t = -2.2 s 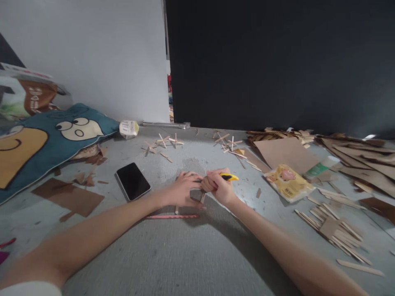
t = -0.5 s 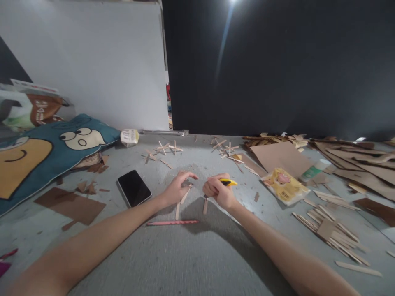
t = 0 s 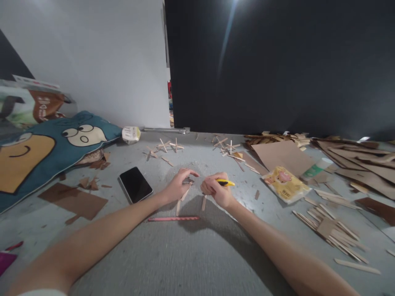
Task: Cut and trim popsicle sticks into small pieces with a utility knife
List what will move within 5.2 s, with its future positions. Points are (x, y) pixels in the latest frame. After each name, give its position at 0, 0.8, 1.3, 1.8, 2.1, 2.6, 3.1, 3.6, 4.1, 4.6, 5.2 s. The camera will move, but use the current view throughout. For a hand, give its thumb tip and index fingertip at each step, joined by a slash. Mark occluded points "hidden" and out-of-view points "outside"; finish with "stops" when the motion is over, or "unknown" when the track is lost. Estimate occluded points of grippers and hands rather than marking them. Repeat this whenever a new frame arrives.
yellow and black utility knife: (222, 183) (237, 179) (236, 185) (232, 181) (242, 178) (241, 179) (239, 180) (241, 179) (241, 178) (236, 173) (232, 177)
short popsicle stick piece: (204, 202) (203, 189) (203, 190) (203, 188) (206, 184) (204, 186) (203, 187) (204, 189) (206, 191) (207, 193) (206, 195)
longer popsicle stick piece: (186, 193) (186, 193) hidden hidden hidden hidden hidden (205, 198) (206, 200) hidden hidden
left hand: (225, 184)/(233, 178) (231, 178)/(238, 185) (241, 187)/(237, 196) (238, 188)/(236, 195) (240, 187)/(243, 191) (241, 188)/(241, 184) (241, 188)/(240, 187) (231, 188)/(232, 195) (235, 189)/(235, 194) (245, 207)/(244, 200) (242, 206)/(241, 179)
right hand: (239, 176)/(253, 191) (262, 163)/(269, 185) (262, 168)/(268, 192) (265, 161)/(271, 182) (275, 157)/(280, 182) (268, 160)/(274, 184) (265, 163)/(271, 186) (263, 163)/(272, 186) (260, 163)/(272, 186) (257, 162)/(268, 182) (252, 168)/(261, 186)

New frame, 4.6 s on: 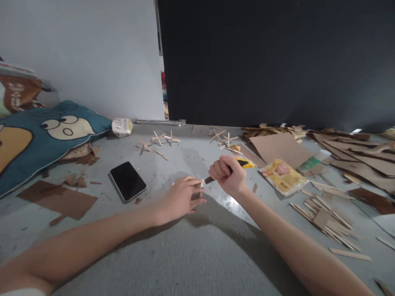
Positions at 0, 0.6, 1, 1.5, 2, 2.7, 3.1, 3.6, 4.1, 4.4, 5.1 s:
yellow and black utility knife: (232, 168) (228, 171) (229, 171) (227, 173) (226, 176) (226, 172) (225, 172) (206, 172) (206, 176) (223, 166) (225, 172)
short popsicle stick piece: (202, 188) (201, 190) (202, 190) (202, 191) (201, 192) (199, 196) (200, 197) (201, 195) stops
left hand: (241, 201)/(241, 194) (239, 200)/(237, 173) (238, 200)/(237, 175) (238, 200)/(239, 178) (240, 201)/(239, 177) (221, 181)/(228, 169) (228, 183)/(233, 184) (227, 183)/(235, 185) (227, 184)/(236, 183) (239, 199)/(240, 188) (237, 204)/(237, 191)
right hand: (255, 155)/(265, 176) (249, 161)/(258, 180) (248, 162)/(258, 180) (246, 162)/(257, 181) (241, 166)/(254, 184) (243, 163)/(257, 181) (245, 162)/(259, 180) (237, 174)/(246, 176) (234, 184)/(247, 181) (236, 162)/(255, 174) (244, 162)/(255, 179)

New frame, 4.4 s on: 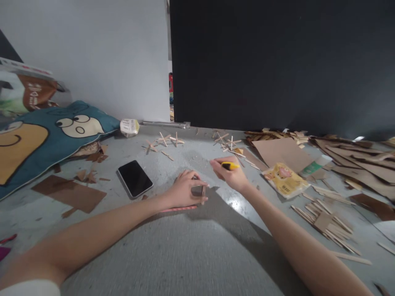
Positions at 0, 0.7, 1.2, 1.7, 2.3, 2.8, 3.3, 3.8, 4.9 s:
yellow and black utility knife: (228, 165) (230, 172) (227, 174) (224, 175) (227, 171) (227, 172) stops
left hand: (242, 199)/(243, 188) (240, 204)/(240, 191) (241, 204)/(238, 193) (235, 194)/(237, 187) (225, 176)/(229, 178) (218, 174)/(224, 170) (241, 199)/(243, 187) (242, 201)/(244, 188) (235, 185)/(240, 178)
right hand: (241, 162)/(259, 174) (249, 162)/(259, 179) (241, 168)/(255, 183) (240, 167)/(252, 183) (243, 164)/(256, 180) stops

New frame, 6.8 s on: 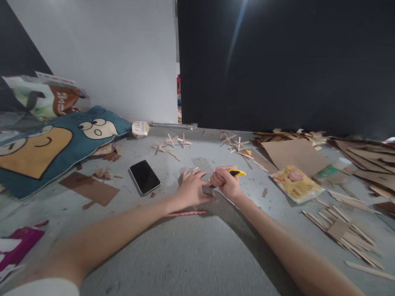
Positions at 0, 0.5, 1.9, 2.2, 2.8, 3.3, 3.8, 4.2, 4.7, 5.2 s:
yellow and black utility knife: (232, 173) (232, 175) (226, 172) (235, 169) (227, 178) (241, 181) (243, 190) (240, 191) stops
short popsicle stick piece: (213, 192) (213, 194) (209, 195) (209, 187) (208, 170) (206, 167) (212, 167) stops
left hand: (251, 203)/(248, 189) (251, 202)/(252, 188) (248, 203)/(248, 189) (249, 191)/(246, 169) (258, 180)/(250, 173) (250, 175)/(243, 169) (252, 176)/(246, 169) (252, 176)/(246, 169) (252, 176)/(250, 168) (249, 170)/(250, 169)
right hand: (248, 166)/(261, 181) (249, 167)/(261, 182) (245, 163)/(257, 180) (258, 157)/(266, 177) (249, 172)/(248, 173) (271, 173)/(259, 168) (259, 183)/(255, 180) (258, 184)/(254, 180) (258, 185)/(253, 181) (257, 187)/(255, 182)

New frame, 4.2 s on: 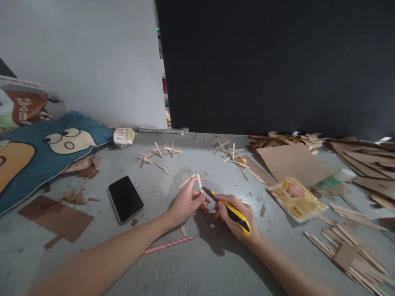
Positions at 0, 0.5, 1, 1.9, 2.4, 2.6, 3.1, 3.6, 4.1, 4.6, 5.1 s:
yellow and black utility knife: (232, 212) (230, 214) (229, 216) (226, 217) (232, 213) (233, 212) (233, 209) (234, 207) (233, 206) (234, 213) (228, 220)
left hand: (245, 193)/(240, 183) (245, 193)/(243, 181) (241, 186)/(243, 183) (241, 184)/(240, 185) (240, 183)/(242, 185) (239, 183)/(237, 192) (240, 182)/(237, 194) (239, 181)/(236, 193) (238, 181)/(236, 193) (235, 182)/(239, 193) (237, 188)/(236, 199)
right hand: (252, 203)/(248, 198) (252, 205)/(247, 201) (251, 208)/(249, 202) (247, 206)/(249, 206) (252, 200)/(255, 201) (252, 199)/(254, 199) (254, 197)/(256, 198) (255, 194)/(257, 197) (255, 192)/(257, 195) (253, 199)/(256, 201) (248, 205)/(252, 205)

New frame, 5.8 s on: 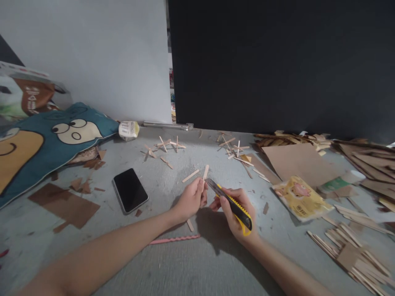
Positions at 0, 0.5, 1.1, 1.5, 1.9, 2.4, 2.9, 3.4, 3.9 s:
yellow and black utility knife: (235, 208) (233, 217) (238, 199) (243, 200) (238, 211) (236, 211) (234, 211) (237, 206) (236, 206)
short popsicle stick piece: (206, 173) (201, 171) (214, 198) (215, 179) (210, 173) (212, 173) (210, 174) (211, 173) (206, 173)
left hand: (240, 177)/(241, 190) (242, 183)/(234, 186) (256, 194)/(250, 206) (251, 189)/(248, 199) (246, 182)/(243, 193) (246, 183)/(243, 195) (246, 182)/(241, 194) (247, 182)/(243, 193) (243, 176)/(241, 189)
right hand: (256, 197)/(257, 195) (259, 205)/(252, 198) (256, 189)/(257, 190) (269, 189)/(263, 182) (262, 201)/(255, 189) (260, 201)/(254, 190) (257, 200)/(252, 191) (260, 195)/(254, 189) (257, 195)/(252, 188)

